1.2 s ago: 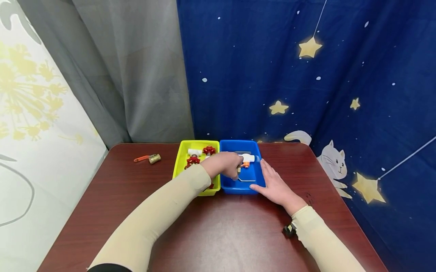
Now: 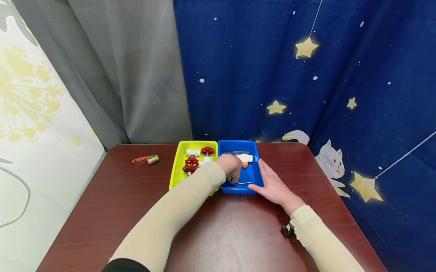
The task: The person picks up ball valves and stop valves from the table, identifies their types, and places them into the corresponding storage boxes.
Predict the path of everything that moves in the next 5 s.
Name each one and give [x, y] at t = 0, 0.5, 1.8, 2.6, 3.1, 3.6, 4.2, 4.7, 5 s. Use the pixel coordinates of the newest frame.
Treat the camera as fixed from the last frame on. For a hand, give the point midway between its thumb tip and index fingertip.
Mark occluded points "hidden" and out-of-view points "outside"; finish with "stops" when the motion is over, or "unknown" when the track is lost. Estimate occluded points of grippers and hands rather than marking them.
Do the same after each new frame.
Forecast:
left hand: [231, 178] [231, 181] [232, 167] [198, 153] [173, 146] [154, 149] [149, 155] [149, 159] [149, 161]

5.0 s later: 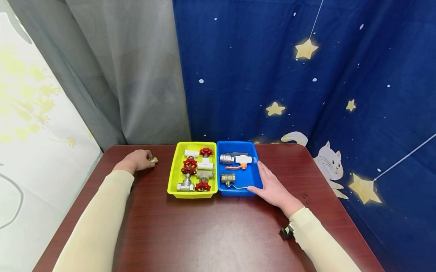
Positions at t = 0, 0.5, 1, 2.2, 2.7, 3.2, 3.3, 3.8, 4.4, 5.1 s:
brass ball valve with orange lever: [153, 161] [154, 162] [155, 163] [162, 155] [174, 152] [195, 156] [200, 156] [216, 159] [233, 163] [242, 165]
left hand: [147, 162] [148, 166] [151, 167] [160, 157] [173, 154] [195, 159] [199, 160] [216, 163] [233, 166] [240, 168]

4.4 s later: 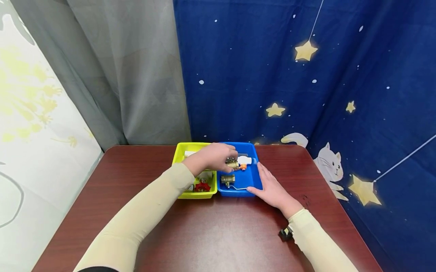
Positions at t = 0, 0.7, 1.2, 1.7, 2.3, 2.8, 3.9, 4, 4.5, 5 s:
brass ball valve with orange lever: [232, 163] [241, 166] [245, 166] [247, 169] [247, 172] [250, 176] [248, 179] stops
left hand: [233, 167] [240, 169] [245, 169] [245, 171] [245, 174] [245, 177] stops

